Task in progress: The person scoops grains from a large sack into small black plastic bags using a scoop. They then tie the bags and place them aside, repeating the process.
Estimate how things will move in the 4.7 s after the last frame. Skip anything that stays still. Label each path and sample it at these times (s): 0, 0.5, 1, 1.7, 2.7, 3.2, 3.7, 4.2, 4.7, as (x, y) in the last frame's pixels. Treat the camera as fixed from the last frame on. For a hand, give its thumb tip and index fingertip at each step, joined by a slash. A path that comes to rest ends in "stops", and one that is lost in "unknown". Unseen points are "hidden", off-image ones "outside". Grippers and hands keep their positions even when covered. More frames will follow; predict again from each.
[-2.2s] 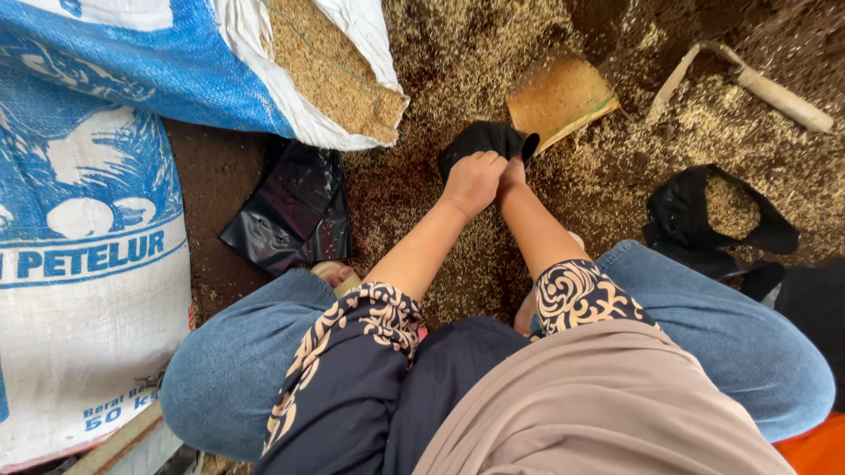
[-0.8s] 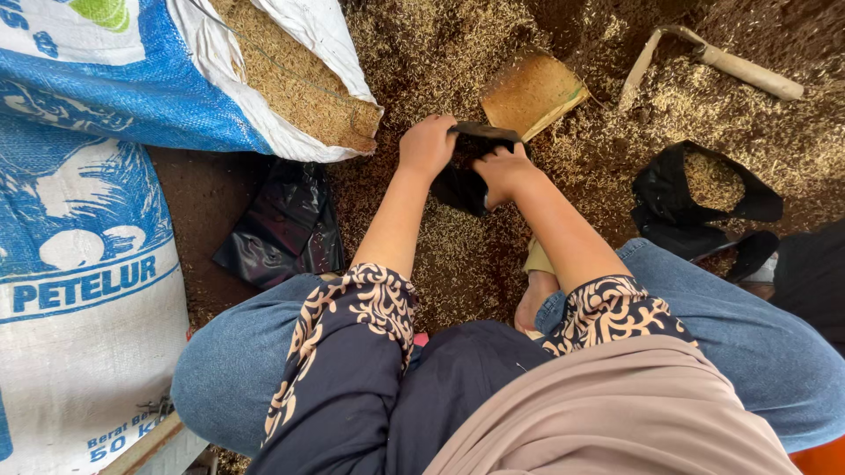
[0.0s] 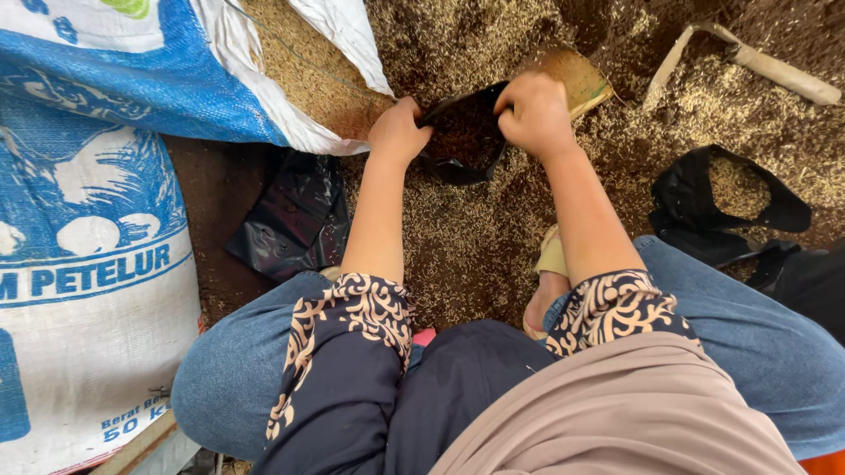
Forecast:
yellow plastic scoop: (572, 83) (559, 94) (545, 64) (568, 55) (512, 96) (539, 196) (503, 218) (552, 172) (504, 137)
left hand: (429, 129)/(414, 114) (414, 50)/(407, 59) (450, 65)/(418, 83) (501, 61)/(484, 41) (438, 96)/(428, 101) (407, 202)/(377, 199) (482, 208)/(453, 203) (455, 197)/(448, 207) (433, 161)/(446, 181)
right hand: (505, 115)/(499, 114) (571, 112)/(609, 124) (568, 83)/(596, 24) (569, 71)/(595, 54) (525, 99)/(578, 46) (578, 188)/(588, 152) (523, 217)/(543, 189) (577, 176)/(605, 140) (524, 117)/(571, 62)

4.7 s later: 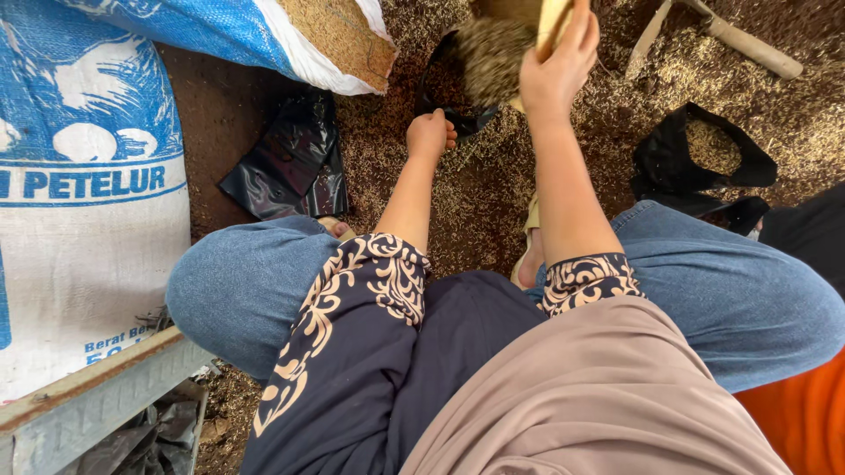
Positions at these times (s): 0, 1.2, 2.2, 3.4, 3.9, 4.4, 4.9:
small black plastic bag: (454, 87) (451, 89) (487, 48) (488, 46) (478, 65) (465, 70) (481, 35)
yellow plastic scoop: (526, 37) (566, 23) stops
left hand: (441, 105)/(451, 127) (410, 65)/(405, 79) (457, 74)/(438, 82) (470, 52)/(434, 21) (500, 112)/(496, 102) (461, 162)/(459, 154) (460, 144)/(449, 108)
right hand: (534, 56)/outside (504, 103)/(516, 111) (520, 47)/(562, 2) (510, 60)/(541, 60) (504, 29)/(500, 24) (452, 92)/(483, 67) (503, 33)/(513, 27)

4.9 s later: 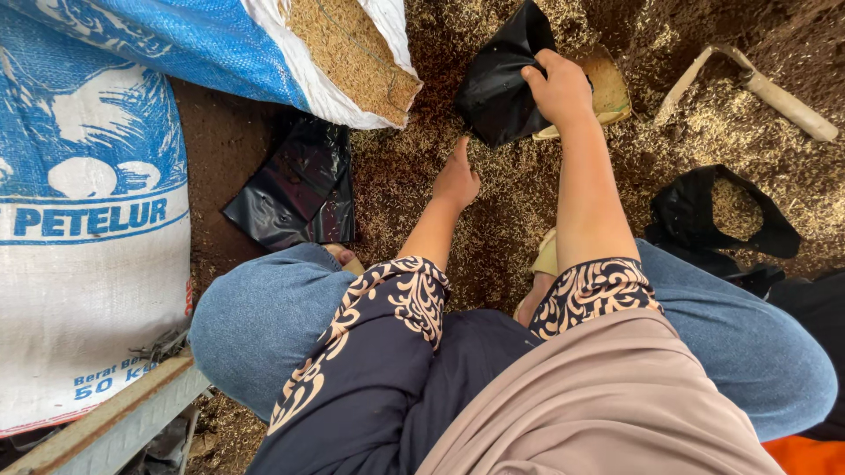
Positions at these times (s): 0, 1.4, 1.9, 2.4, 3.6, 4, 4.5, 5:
small black plastic bag: (506, 79) (527, 84) (640, 131) (737, 170) stops
left hand: (472, 173)/(463, 136) (479, 88)/(478, 92) (526, 111)/(531, 126) (451, 116)/(442, 111) (455, 90)/(444, 76) (474, 103)/(456, 72) (444, 93)/(425, 75) (457, 90)/(439, 68)
right hand: (528, 71)/(539, 64) (554, 70)/(565, 74) unknown

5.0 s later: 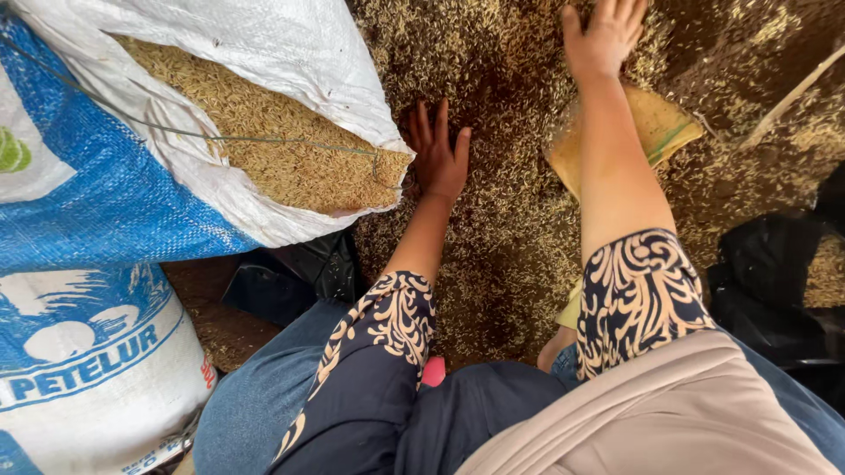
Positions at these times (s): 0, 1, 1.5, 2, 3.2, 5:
left hand: (466, 127)/(442, 97) (433, 165)/(408, 157) (446, 148)/(444, 131) (473, 173)/(446, 158) (434, 128)/(441, 126) (419, 116)/(380, 97)
right hand: (561, 15)/outside (557, 146)/(571, 122) (556, 126)/(540, 119) (518, 165)/(530, 154) (569, 106)/(558, 107) (438, 96)/(445, 70)

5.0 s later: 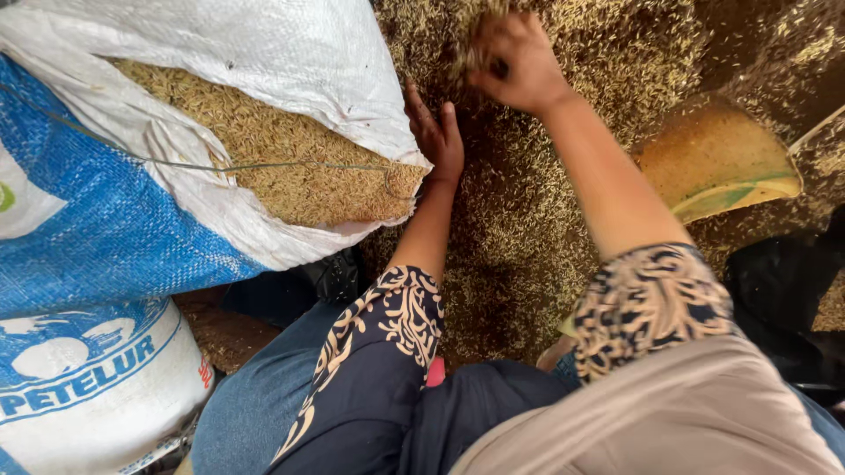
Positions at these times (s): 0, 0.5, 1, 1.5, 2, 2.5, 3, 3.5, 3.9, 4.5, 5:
left hand: (448, 101)/(406, 79) (428, 110)/(404, 97) (432, 119)/(426, 104) (473, 148)/(474, 121) (515, 190)/(519, 159) (517, 238)/(514, 201) (482, 122)/(447, 101) (506, 105)/(484, 82) (497, 117)/(484, 92) (382, 168)/(403, 143) (413, 152)/(435, 128)
right hand: (471, 81)/(480, 51) (397, 59)/(395, 28) (450, 28)/(449, 10) (526, 137)/(512, 126) outside outside (662, 61)/(667, 48) (573, 79)/(584, 67) (570, 101)/(621, 66) (363, 190)/(333, 171) (450, 189)/(453, 170)

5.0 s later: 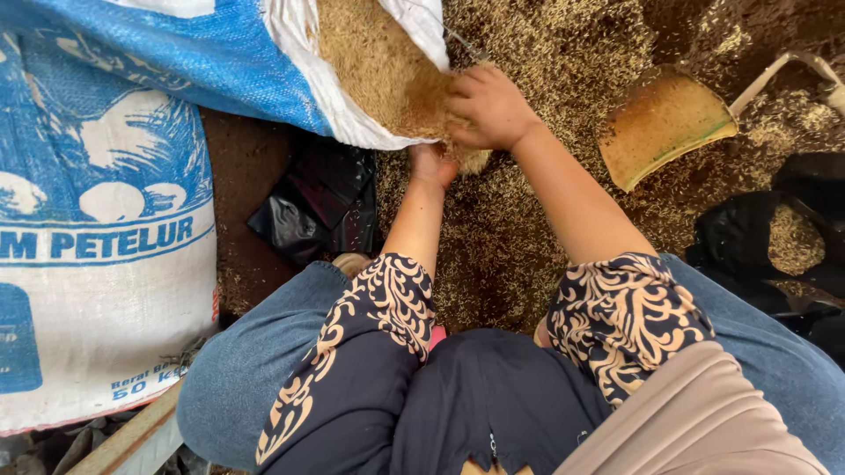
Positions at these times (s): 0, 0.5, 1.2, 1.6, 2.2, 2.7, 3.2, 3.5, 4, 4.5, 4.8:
left hand: (417, 118)/(435, 106) (457, 113)/(444, 115) (471, 94)/(444, 85) (476, 93)/(473, 88) (489, 59)/(475, 40) (494, 83)/(487, 72) (455, 155)/(436, 138) (449, 173)/(431, 155) (453, 174)/(439, 148) (387, 128)/(406, 115) (385, 125)/(408, 104)
right hand: (452, 125)/(455, 113) (544, 106)/(561, 104) (545, 76)/(570, 69) (529, 75)/(538, 78) (505, 46)/(522, 22) (528, 88)/(548, 47) (531, 118)/(560, 85) (525, 131)/(543, 97) (528, 120)/(528, 108) (437, 108)/(420, 92) (403, 138)/(401, 107)

